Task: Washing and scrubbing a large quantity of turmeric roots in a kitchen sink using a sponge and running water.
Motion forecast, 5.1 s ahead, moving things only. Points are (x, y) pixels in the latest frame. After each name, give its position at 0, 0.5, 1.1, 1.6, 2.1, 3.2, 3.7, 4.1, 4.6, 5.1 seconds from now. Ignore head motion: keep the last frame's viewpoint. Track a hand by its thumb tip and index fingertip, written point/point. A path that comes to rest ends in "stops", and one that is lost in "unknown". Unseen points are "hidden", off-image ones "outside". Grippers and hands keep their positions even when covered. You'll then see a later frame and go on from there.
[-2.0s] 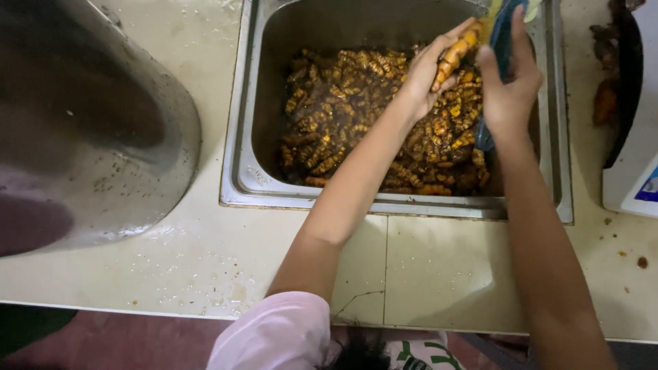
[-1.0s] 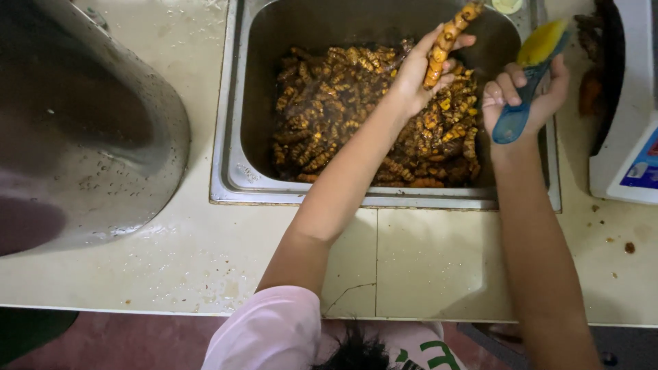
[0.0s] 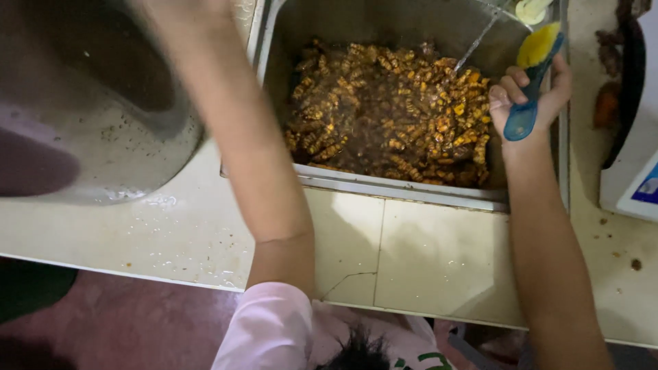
blue scrub brush with yellow bristles: (532, 78) (529, 77) (505, 78) (505, 80) (508, 78) (474, 79) (483, 75) (479, 77) (481, 82) (494, 80)
thick ridged turmeric root: hidden hidden hidden hidden (421, 82) (451, 59) (464, 55) (457, 44) (462, 63) (468, 72)
right hand: (556, 58)/(533, 75) (555, 58)/(531, 80) (514, 55)/(493, 51) (514, 56)/(495, 58) (516, 52)/(498, 52) (461, 66)/(486, 27) (472, 63)/(503, 24) (465, 67)/(498, 25) (472, 65)/(503, 31) (480, 63)/(507, 27)

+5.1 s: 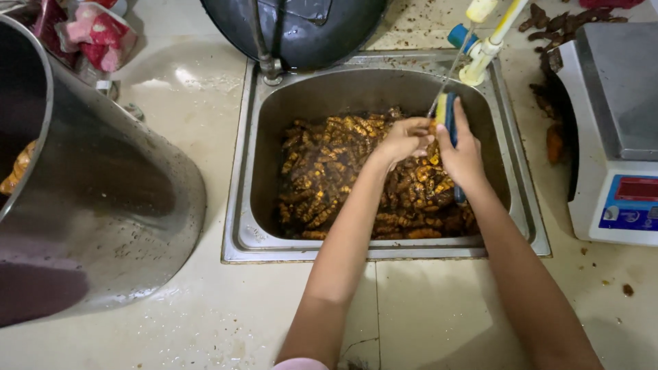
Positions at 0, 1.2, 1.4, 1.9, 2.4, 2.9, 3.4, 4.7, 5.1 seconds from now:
blue scrub brush with yellow bristles: (451, 140) (443, 142) (438, 143) (444, 133) (442, 138) (446, 132) (445, 135) (442, 133) (455, 130)
thick ridged turmeric root: (432, 129) (419, 119) (414, 120) (422, 112) (421, 112) (424, 104) (423, 106) (418, 105) (438, 112)
left hand: (435, 137)/(431, 118) (419, 115)/(414, 108) (412, 116)/(414, 107) (423, 117)/(421, 102) (423, 116)/(419, 92) (424, 109)/(423, 87) (422, 109)/(422, 86) (416, 106)/(417, 85) (437, 121)/(435, 93)
right hand: (436, 128)/(451, 98) (425, 132)/(438, 103) (424, 133)/(437, 102) (437, 120)/(445, 94) (431, 127)/(436, 101) (433, 123)/(447, 93) (424, 130)/(446, 92) (427, 129)/(441, 95) (440, 118)/(456, 91)

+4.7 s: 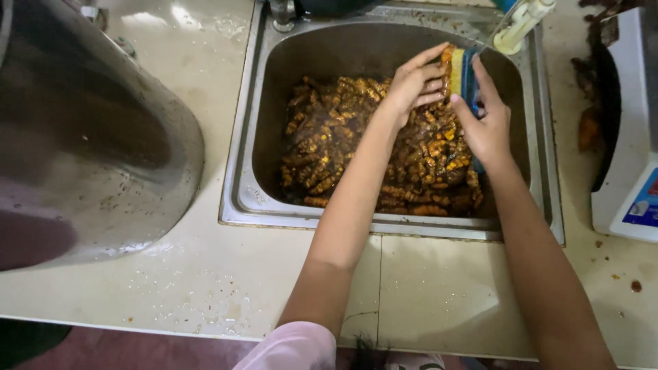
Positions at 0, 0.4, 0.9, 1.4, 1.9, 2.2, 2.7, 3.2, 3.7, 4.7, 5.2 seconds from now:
blue scrub brush with yellow bristles: (470, 103) (488, 100) (486, 80) (473, 118) (461, 122) (495, 74) (473, 104) (477, 97) (492, 96) (516, 89) (506, 91)
thick ridged turmeric root: (446, 68) (467, 78) (469, 59) (457, 67) (445, 69) (468, 77) (449, 67) (458, 73) (469, 78) (435, 65) hidden
left hand: (444, 69)/(448, 44) (465, 88)/(467, 55) (464, 73)/(465, 41) (454, 65)/(462, 57) (444, 66)/(451, 47) (465, 77)/(471, 60) (450, 68)/(451, 54) (456, 86)/(457, 62) (456, 97)/(468, 65) (418, 78)/(436, 65) unknown
right hand: (454, 97)/(477, 57) (473, 84)/(497, 53) (483, 56)/(489, 28) (468, 95)/(483, 65) (454, 102)/(466, 68) (490, 56)/(510, 26) (478, 82)/(491, 56) (474, 82)/(492, 53) (488, 77)/(507, 50) (528, 70)/(540, 55) (520, 71)/(535, 53)

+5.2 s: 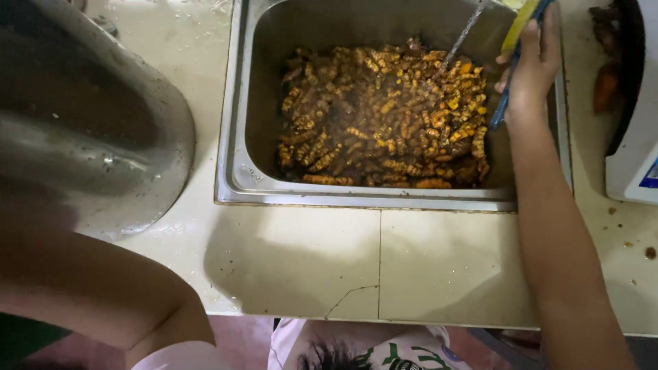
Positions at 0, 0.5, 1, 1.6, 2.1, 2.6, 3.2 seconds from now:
blue scrub brush with yellow bristles: (515, 53) (510, 51) (470, 67) (489, 65) (475, 77) (481, 68) (505, 39)
knobby turmeric root: hidden hidden hidden (461, 42) (452, 51) (459, 36) (475, 35)
right hand: (531, 29)/(548, 8) (519, 26)/(527, 6) (445, 73)/(464, 19) (494, 32)/(506, 1) (470, 52)/(491, 19) (481, 47)/(494, 16) (522, 13)/outside

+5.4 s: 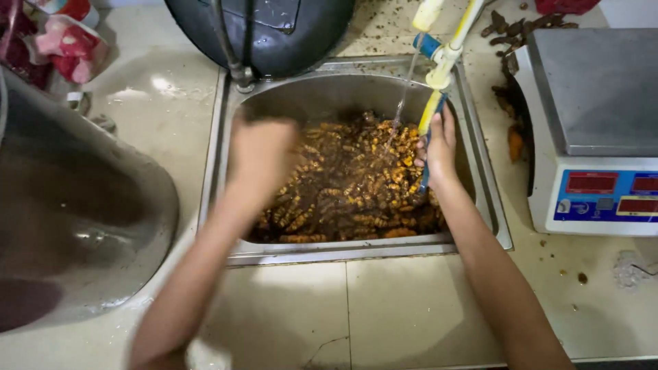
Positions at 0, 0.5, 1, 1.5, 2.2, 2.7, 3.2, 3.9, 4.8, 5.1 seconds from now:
blue scrub brush with yellow bristles: (431, 136) (426, 134) (419, 141) (402, 182) (395, 166) (388, 178) (386, 161) (388, 166) (407, 140) (402, 140)
short ridged turmeric root: hidden hidden hidden hidden (363, 159) (369, 143) (367, 138) (363, 128) (352, 122) (355, 129)
right hand: (437, 112)/(444, 103) (430, 116)/(438, 102) (420, 121)/(424, 108) (382, 175)/(389, 160) (379, 151)/(380, 136) (376, 159)/(375, 148) (375, 144)/(383, 122) (376, 152)/(381, 130) (403, 119)/(405, 107) (396, 123)/(398, 105)

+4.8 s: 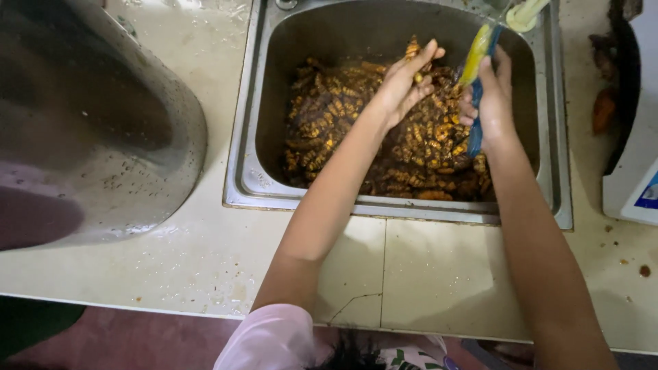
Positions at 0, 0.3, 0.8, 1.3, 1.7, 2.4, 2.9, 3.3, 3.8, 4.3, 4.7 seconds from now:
blue scrub brush with yellow bristles: (479, 86) (474, 86) (434, 101) (454, 86) (483, 72) (451, 101) (437, 116) (483, 81) (453, 100) (457, 95) (493, 81)
short ridged turmeric root: (414, 58) (415, 67) (410, 78) (435, 89) (427, 79) (430, 72) (407, 81) (423, 85) (426, 84) (431, 78) (464, 95)
left hand: (435, 48)/(447, 52) (417, 41)/(427, 43) (410, 55)/(437, 60) (436, 75)/(449, 77) (428, 59)/(443, 66) (429, 54)/(436, 62) (404, 54)/(416, 78) (431, 78)/(424, 70) (428, 78)/(432, 95) (433, 63)/(443, 94) (473, 73)/(478, 91)
right hand: (485, 58)/(484, 44) (476, 62)/(478, 41) (424, 87)/(438, 48) (446, 61)/(467, 33) (490, 55)/(501, 29) (440, 78)/(455, 54) (421, 107)/(424, 79) (485, 56)/(478, 47) (438, 80)/(458, 45) (447, 77)/(458, 45) (494, 58)/(514, 37)

